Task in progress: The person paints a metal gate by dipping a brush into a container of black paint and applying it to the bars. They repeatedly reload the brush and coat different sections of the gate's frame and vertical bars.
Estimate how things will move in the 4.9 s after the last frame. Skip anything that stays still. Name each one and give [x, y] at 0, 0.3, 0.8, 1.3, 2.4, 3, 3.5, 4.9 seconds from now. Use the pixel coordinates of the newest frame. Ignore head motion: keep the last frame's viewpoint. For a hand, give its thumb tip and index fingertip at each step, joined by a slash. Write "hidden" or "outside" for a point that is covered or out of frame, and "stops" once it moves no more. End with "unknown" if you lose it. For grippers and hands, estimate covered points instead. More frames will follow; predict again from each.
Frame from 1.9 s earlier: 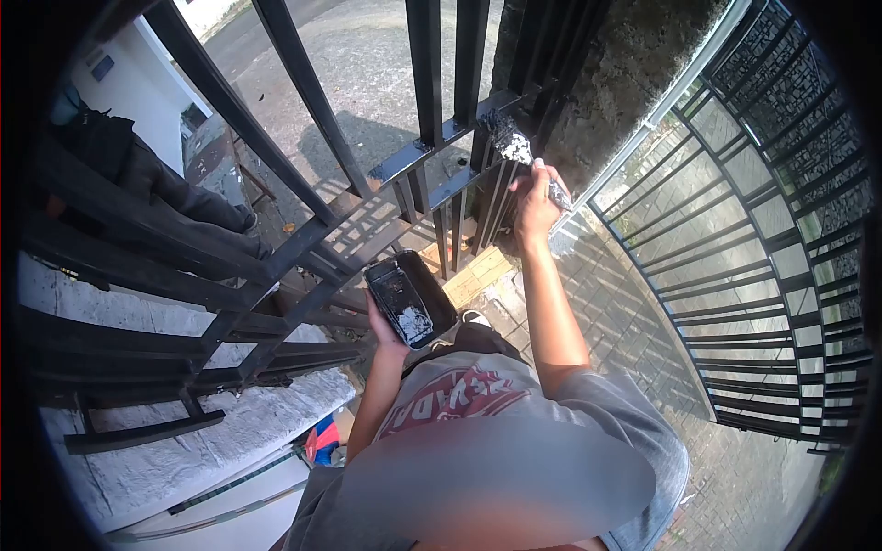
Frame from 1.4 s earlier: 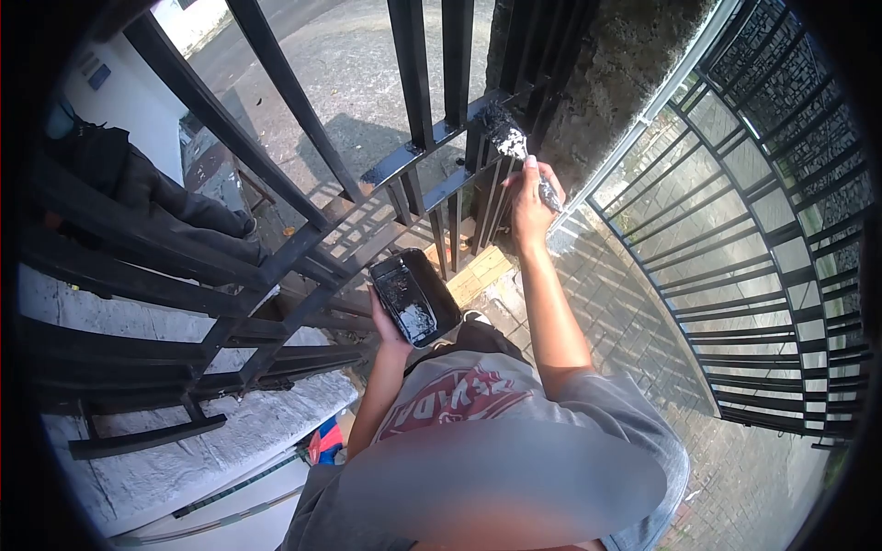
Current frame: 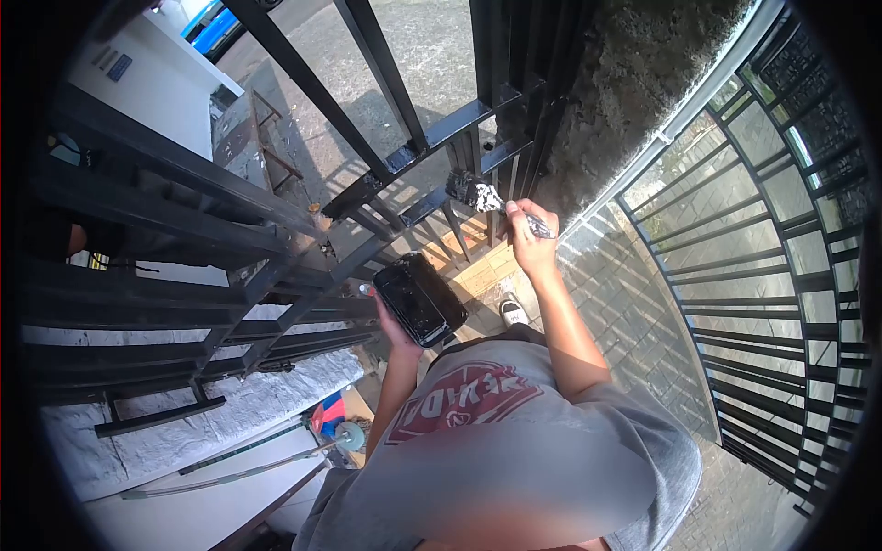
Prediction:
black rectangular paint container: [420, 300] [433, 296] [449, 294] [453, 301] [463, 290] [480, 257] [485, 247] [471, 266]
paint-stained brush: [502, 207] [483, 217] [564, 121] [579, 107] [594, 129] [550, 197] [567, 168] [610, 107]
left hand: [375, 292]/[404, 269] [386, 288]/[416, 265] [405, 295]/[429, 269] [406, 306]/[430, 277] [423, 292]/[443, 262] [425, 252]/[452, 227] [433, 240]/[459, 218] [420, 262]/[443, 236]
right hand: [509, 204]/[503, 219] [489, 209]/[490, 221] [572, 123]/[563, 132] [585, 103]/[587, 113] [592, 128]/[598, 138] [551, 193]/[558, 201] [570, 155]/[568, 174] [618, 104]/[609, 114]

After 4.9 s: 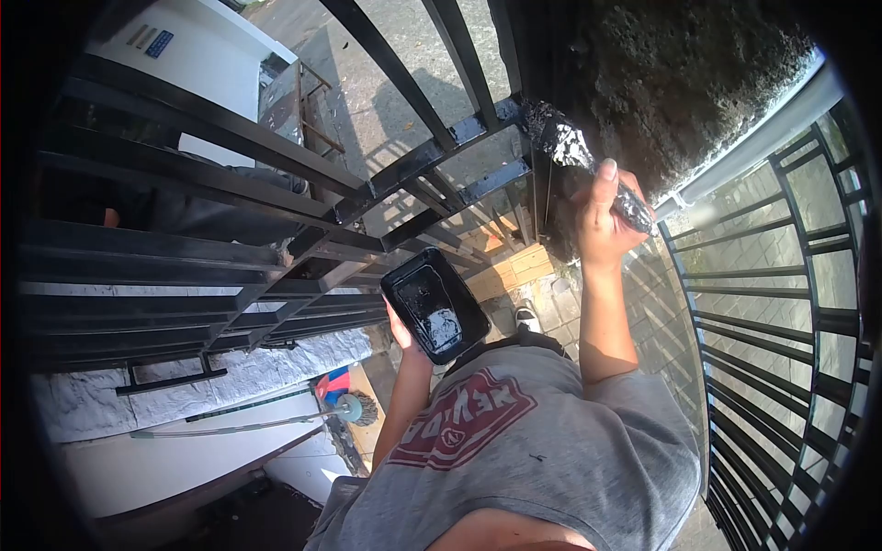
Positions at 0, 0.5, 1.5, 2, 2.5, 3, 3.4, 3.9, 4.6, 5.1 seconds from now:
black rectangular paint container: [434, 304] [439, 309] [433, 314] [435, 310] [436, 306] [428, 312] [422, 317] [413, 319] [396, 316] [391, 314]
paint-stained brush: [588, 164] [559, 141] [560, 143] [534, 74] [555, 111] [521, 204] [526, 192] [518, 187] [504, 228] [456, 238]
right hand: [600, 161]/[588, 173] [560, 142]/[558, 147] [556, 142]/[558, 149] [513, 60]/[560, 85] [546, 102]/[573, 127] [531, 194]/[522, 209] [532, 190]/[524, 205] [520, 185]/[516, 201] [505, 227]/[508, 238] [453, 251]/[465, 256]

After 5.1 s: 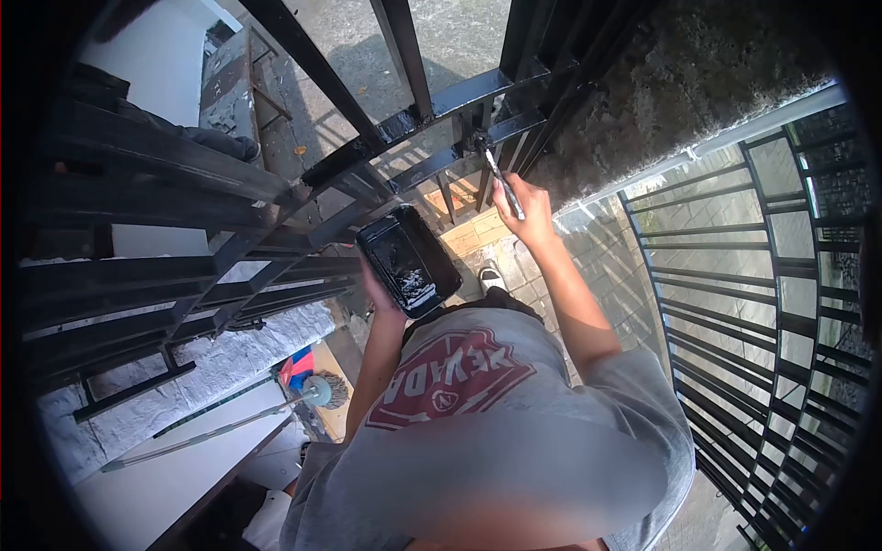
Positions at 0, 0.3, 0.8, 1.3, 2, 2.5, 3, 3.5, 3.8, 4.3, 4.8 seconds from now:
black rectangular paint container: [408, 262] [410, 258] [405, 267] [406, 271] [402, 268] [393, 267] [391, 269] [397, 274] [394, 285] stops
paint-stained brush: [498, 172] [494, 171] [526, 194] [509, 159] [484, 150] [510, 184] [541, 170] [488, 92] [459, 55] [426, 77] [435, 72]
left hand: [359, 251]/[388, 228] [361, 248]/[391, 229] [357, 256]/[387, 235] [358, 260]/[388, 238] [355, 260]/[383, 237] [346, 263]/[371, 238] [343, 265]/[367, 241] [348, 274]/[371, 248] [346, 291]/[366, 263] [352, 301]/[372, 269] [356, 297]/[372, 265]
right hand: [495, 185]/[505, 190] [494, 179]/[504, 181] [527, 189]/[524, 202] [513, 155]/[512, 172] [489, 159]/[499, 155] [510, 189]/[514, 195] [546, 169]/[538, 182] [482, 82]/[495, 78] [438, 49]/[459, 60] [414, 99]/[444, 91] [420, 92]/[448, 84]

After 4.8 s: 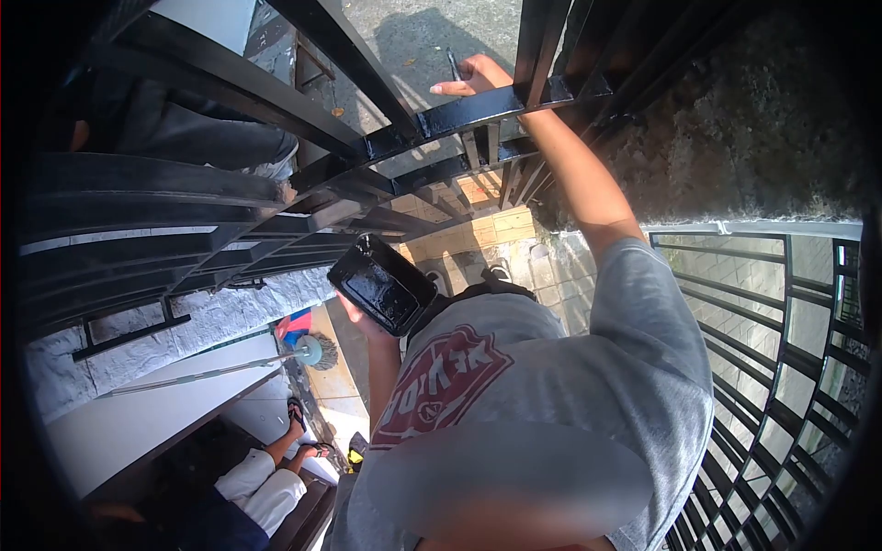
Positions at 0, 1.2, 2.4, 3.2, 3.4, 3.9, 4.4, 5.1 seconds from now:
black rectangular paint container: [382, 284] [384, 285] [390, 301] [386, 283] [376, 277] [394, 278] [403, 284] hidden
paint-stained brush: [456, 72] [452, 75] [533, 119] [512, 212] [522, 218] [564, 190] [576, 204] [568, 202]
left hand: [339, 291]/[360, 262] [341, 291]/[363, 263] [346, 306]/[367, 279] [339, 274]/[367, 253] [331, 267]/[359, 246] [349, 260]/[382, 244] [360, 262]/[395, 246] unknown
right hand: [436, 93]/[470, 86] [436, 100]/[475, 89] [525, 104]/[527, 102] [519, 241]/[523, 217] [525, 245]/[530, 226] [577, 196]/[574, 187] [585, 215]/[579, 202] [571, 205]/[571, 199]

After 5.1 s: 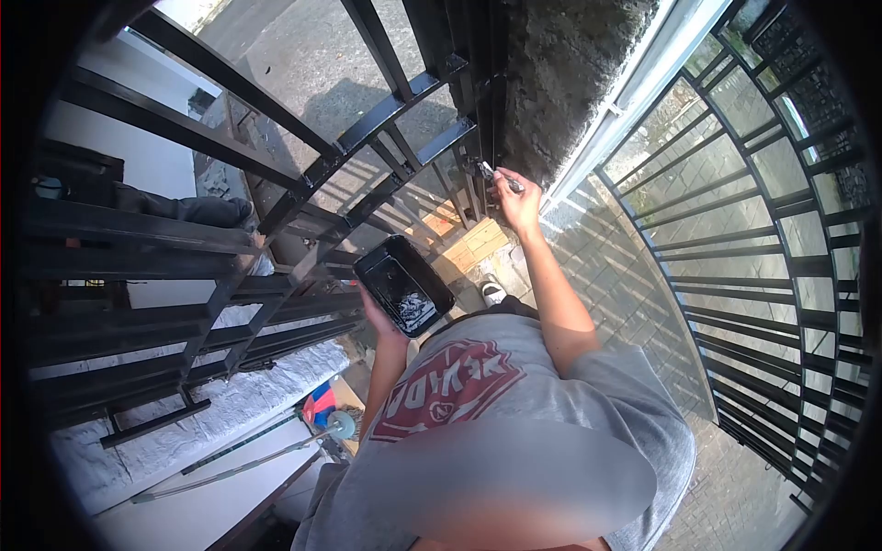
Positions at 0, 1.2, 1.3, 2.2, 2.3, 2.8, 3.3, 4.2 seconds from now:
black rectangular paint container: hidden [431, 316] [425, 329] [447, 362] [456, 358] [465, 278] [464, 271] [467, 271]
paint-stained brush: [493, 174] [537, 216] [528, 229] [513, 224] [516, 216] [507, 195] [492, 189] [483, 179]
right hand: [496, 174]/[496, 171] [543, 212]/[535, 218] [539, 226]/[530, 230] [513, 218]/[513, 230] [519, 213]/[518, 224] [513, 203]/[512, 200] [492, 192]/[495, 189] [480, 182]/[491, 184]

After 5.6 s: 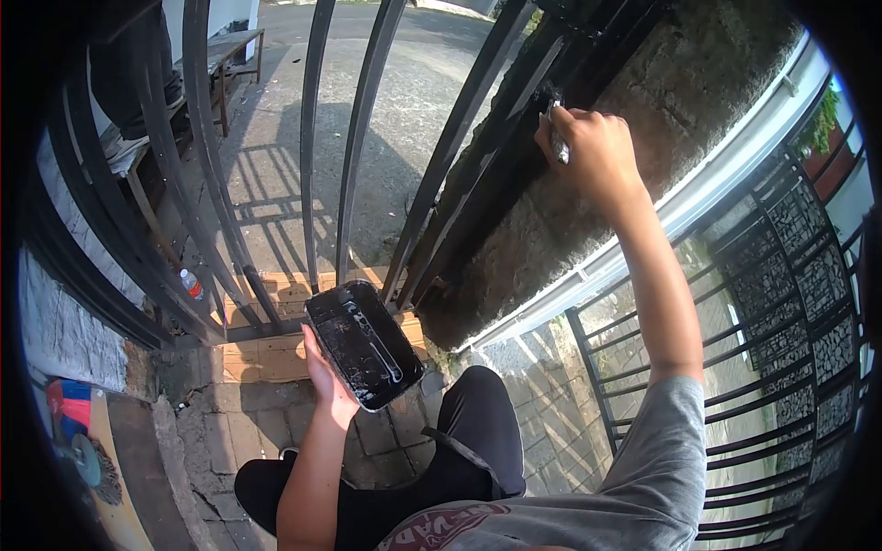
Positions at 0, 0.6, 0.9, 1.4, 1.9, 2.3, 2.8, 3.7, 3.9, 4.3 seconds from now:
paint-stained brush: [555, 121] [585, 69] [586, 73] [564, 136] [558, 123] [537, 131] [501, 190] [507, 171] [483, 201] [498, 195]
right hand: [545, 121]/[565, 131] [566, 77]/[582, 86] [567, 75]/[587, 88] [550, 125]/[570, 125] [550, 124]/[571, 135] [524, 129]/[543, 135] [502, 190]/[513, 189] [494, 180]/[504, 183] [478, 202]/[491, 200] [485, 200]/[499, 199]

